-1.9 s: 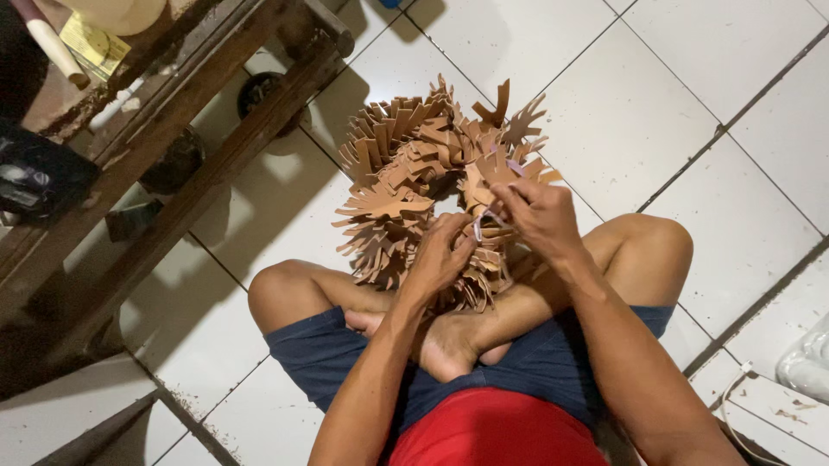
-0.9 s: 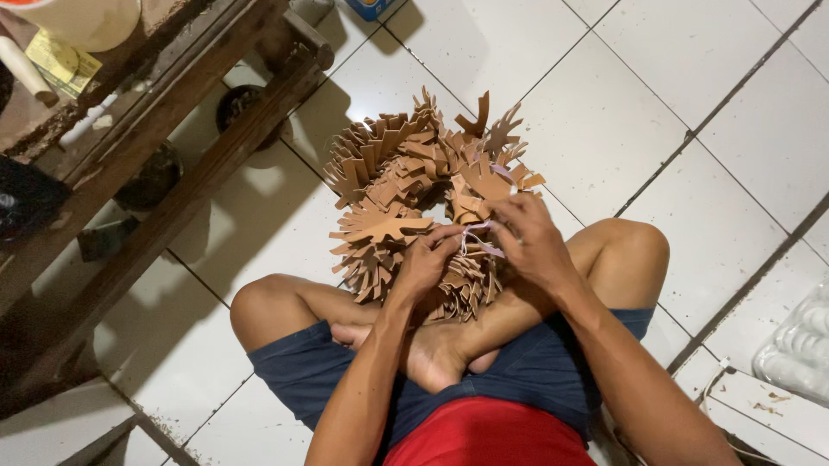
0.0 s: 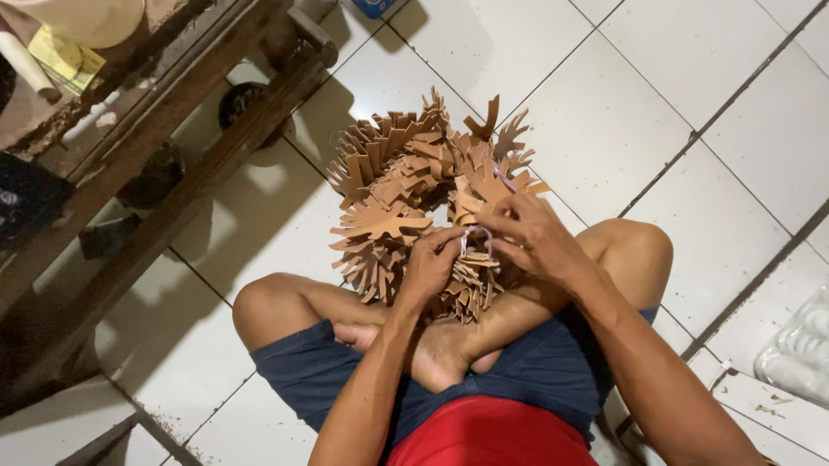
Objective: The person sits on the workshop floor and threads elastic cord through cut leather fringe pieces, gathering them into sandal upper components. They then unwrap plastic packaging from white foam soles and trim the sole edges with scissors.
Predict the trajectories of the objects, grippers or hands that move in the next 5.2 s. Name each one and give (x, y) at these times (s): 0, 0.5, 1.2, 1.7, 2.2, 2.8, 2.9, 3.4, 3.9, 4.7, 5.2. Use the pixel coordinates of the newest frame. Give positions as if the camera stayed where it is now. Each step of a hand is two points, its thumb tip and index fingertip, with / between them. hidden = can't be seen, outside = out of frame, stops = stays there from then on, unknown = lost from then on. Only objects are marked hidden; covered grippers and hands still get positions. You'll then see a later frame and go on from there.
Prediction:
large strung bundle of tan leather fringe pieces: (400, 149) (397, 153) (398, 155) (397, 150) (396, 153) (398, 156) (400, 158) (431, 149) (563, 128) (594, 68) (596, 67)
small stack of tan leather fringe pieces: (466, 285) (467, 281) (468, 281) (475, 280) (465, 288) (456, 293) (454, 293) (440, 271) (458, 163) (490, 167) (489, 165)
small stack of tan leather fringe pieces: (381, 239) (379, 241) (379, 240) (380, 238) (375, 238) (367, 233) (365, 230) (373, 205) (457, 96) (509, 68) (508, 65)
thick stack of tan leather fringe pieces: (492, 175) (487, 182) (486, 178) (490, 175) (493, 171) (489, 180) (489, 180) (526, 179) (639, 136) (623, 173) (629, 172)
pale pink cord: (475, 238) (492, 232) (476, 233) (482, 216) (458, 265) (446, 265) (444, 260) (436, 215) (724, 107) (428, 167) (425, 180)
left hand: (459, 241)/(465, 231) (462, 243)/(466, 231) (457, 245)/(461, 236) (463, 235)/(467, 221) (457, 247)/(462, 242) (444, 254)/(446, 250) (438, 253)/(438, 249) (393, 238)/(400, 232) (397, 91)/(416, 102) (415, 145)/(428, 151) (407, 162)/(416, 164)
right hand: (492, 246)/(481, 217) (530, 185)/(525, 180) (490, 173)/(489, 184) (539, 152)/(532, 156) (463, 241)/(449, 233) (459, 251)/(448, 241) (457, 241)/(461, 233) (574, 156)/(562, 160) (727, 96)/(718, 91) (681, 207)/(679, 201) (689, 196)/(686, 193)

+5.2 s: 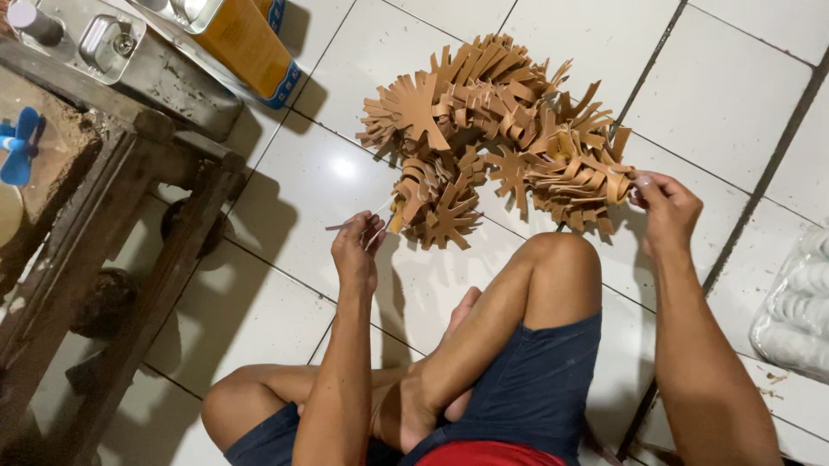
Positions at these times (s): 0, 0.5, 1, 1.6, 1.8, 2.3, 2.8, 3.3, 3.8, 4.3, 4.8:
small stack of tan leather fringe pieces: (437, 198) (444, 197) (441, 201) (424, 282) (408, 296) (404, 307) (403, 298) (393, 303) (397, 334) (382, 304) (385, 301)
pale pink cord: (376, 230) (385, 227) (412, 220) (447, 210) stops
left hand: (357, 217)/(368, 215) (357, 224)/(365, 222) (412, 204)/(400, 180) (395, 282)/(386, 249) (379, 304)/(363, 302) (379, 308)/(366, 302) (406, 329)/(403, 312) (408, 345)/(404, 334) (356, 338)/(383, 329) (370, 313)/(385, 312) (392, 326)/(392, 314)
right hand: (642, 177)/(639, 174) (664, 202)/(662, 190) (478, 165)/(472, 152) (446, 252)/(449, 258) (437, 272)/(431, 278) (428, 296)/(427, 300) (435, 328)/(434, 315) (439, 321)/(432, 313) (442, 297)/(434, 313) (425, 279)/(419, 293) (403, 310)/(399, 300)

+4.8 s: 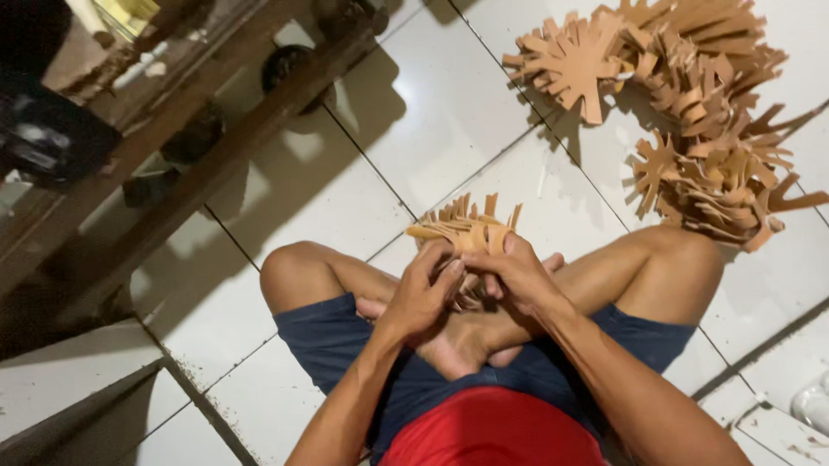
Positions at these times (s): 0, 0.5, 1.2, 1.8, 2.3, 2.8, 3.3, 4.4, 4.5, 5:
small stack of tan leather fringe pieces: (469, 236) (424, 194) (369, 112) stops
small stack of tan leather fringe pieces: (570, 62) (570, 62) (570, 62) (570, 62) (538, 59) (536, 50) (544, 48) (509, 139) (509, 149) (474, 208)
pale pink cord: (540, 173) (540, 173) (540, 173) (540, 173) (540, 173) (554, 124) (690, 133) (705, 127) stops
left hand: (455, 264)/(455, 252) (449, 254)/(436, 222) (357, 161)/(392, 156) (402, 184)/(415, 187) (522, 165)/(513, 156) (517, 125)/(501, 78) (536, 115)/(524, 92) (477, 181)/(501, 207) (467, 188)/(504, 214) (446, 224)/(483, 233)
right hand: (470, 253)/(465, 242) (432, 232)/(438, 194) (376, 162)/(393, 165) (605, 140)/(621, 119) (535, 138)/(539, 113) (592, 159)/(592, 157) (662, 148)/(658, 142) (506, 197)/(494, 193) (507, 207)/(497, 204) (494, 226)/(488, 214)

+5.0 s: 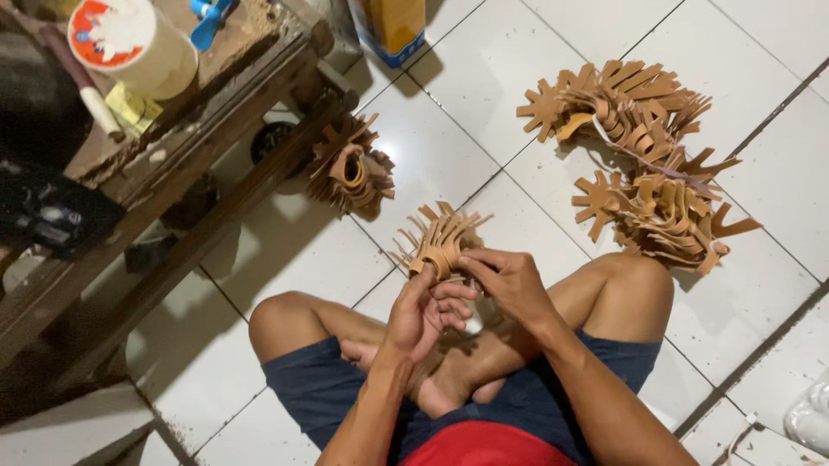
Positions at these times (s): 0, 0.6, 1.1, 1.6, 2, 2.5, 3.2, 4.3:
small stack of tan leather fringe pieces: (438, 246) (426, 248) (418, 259) (390, 260) (377, 257) (288, 266) (311, 242) (301, 228)
single looped tan leather fringe piece: hidden hidden (467, 263) (469, 254) (464, 247) (446, 221) (373, 143) (343, 144)
left hand: (423, 265)/(459, 270) (445, 283)/(455, 275) (446, 293)/(448, 287) (416, 291)/(420, 286) (400, 298)/(406, 291) (351, 289)/(339, 294) (349, 261)/(337, 263) (338, 250)/(315, 240)
right hand: (468, 263)/(463, 253) (471, 283)/(461, 269) (464, 286)/(461, 278) (481, 272)/(475, 285) (471, 281)/(468, 291) (496, 226)/(478, 230) (442, 151)/(424, 146) (381, 200)/(383, 171)

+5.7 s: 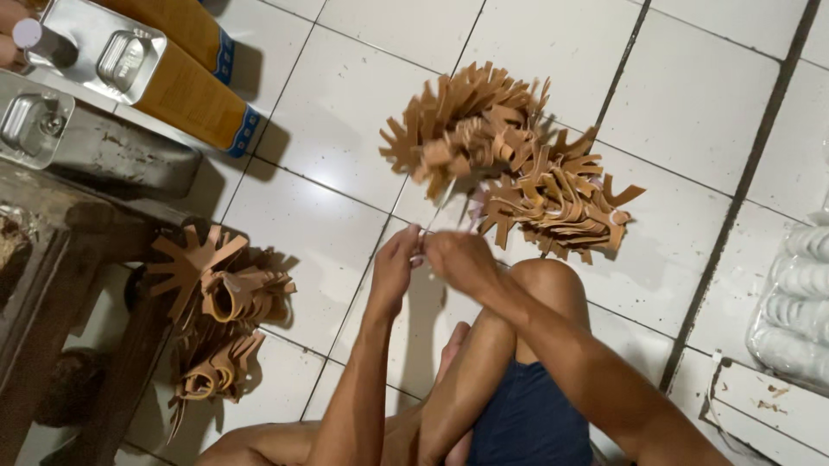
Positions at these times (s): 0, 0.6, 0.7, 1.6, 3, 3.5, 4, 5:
large strung bundle of tan leather fringe pieces: (466, 127) (448, 140) (442, 141) (447, 150) (447, 150) (447, 150) (447, 150) (454, 148)
thick stack of tan leather fringe pieces: (560, 205) (560, 205) (560, 205) (560, 205) (589, 214) (607, 232) (603, 236) (639, 240)
pale pink cord: (434, 220) (411, 216) (397, 216) hidden (417, 262) stops
left hand: (416, 233)/(427, 238) (404, 217)/(410, 218) (391, 225)/(398, 228) (420, 240)/(399, 211) (539, 233)/(540, 234) (556, 246)/(570, 238) (565, 274)/(571, 255) (527, 236)/(532, 229)
right hand: (432, 246)/(434, 255) (441, 194)/(435, 178) (447, 191)/(434, 174) (580, 250)/(609, 237) (592, 252)/(585, 270) (605, 259)/(596, 261) (585, 273)/(578, 265) (643, 265)/(669, 238)

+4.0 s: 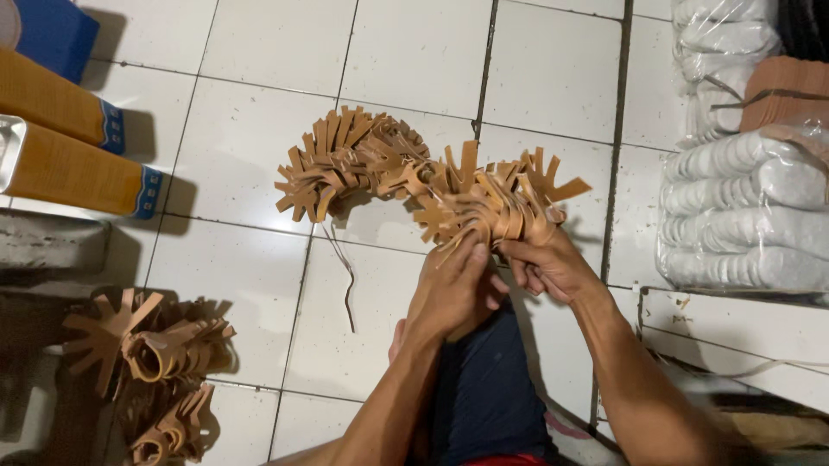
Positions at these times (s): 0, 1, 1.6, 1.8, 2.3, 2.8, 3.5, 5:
small stack of tan leather fringe pieces: (179, 344) (179, 344) (179, 344) (179, 344) (179, 344) (179, 344) (179, 344) (205, 322)
small stack of tan leather fringe pieces: (168, 425) (168, 425) (168, 425) (168, 425) (168, 425) (168, 425) (168, 425) (181, 405)
thick stack of tan leather fringe pieces: (499, 205) (536, 200) (450, 217) (391, 296) (337, 332) outside outside outside
single looped tan leather fringe piece: (123, 340) (123, 340) (123, 340) (123, 340) (123, 340) (123, 340) (123, 340) (169, 299)
left hand: (482, 247)/(488, 229) (448, 222)/(451, 214) (424, 266)/(433, 256) (319, 272)/(365, 257) (304, 364)/(331, 325) outside outside (248, 373)/(205, 390)
right hand: (500, 242)/(496, 236) (551, 221)/(569, 193) (469, 234)/(467, 238) (443, 234)/(431, 294) (376, 335)/(369, 345) outside outside (255, 314)/(263, 300)

